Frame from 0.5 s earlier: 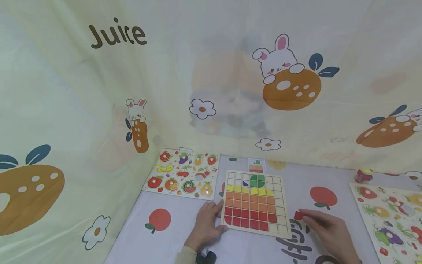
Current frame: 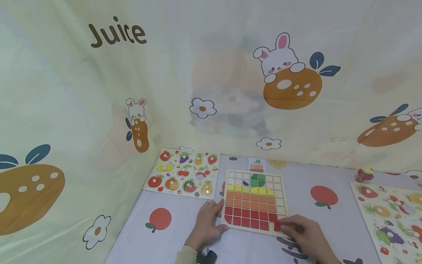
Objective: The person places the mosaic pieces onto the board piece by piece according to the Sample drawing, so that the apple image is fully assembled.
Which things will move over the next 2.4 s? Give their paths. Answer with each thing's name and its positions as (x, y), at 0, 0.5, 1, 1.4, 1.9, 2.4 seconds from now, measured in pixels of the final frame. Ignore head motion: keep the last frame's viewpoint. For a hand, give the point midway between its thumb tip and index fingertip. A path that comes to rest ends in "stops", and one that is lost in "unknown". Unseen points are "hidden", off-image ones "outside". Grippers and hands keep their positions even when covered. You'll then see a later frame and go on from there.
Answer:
right hand: (283, 222) (279, 222) (277, 223) (280, 216) (281, 212) unknown

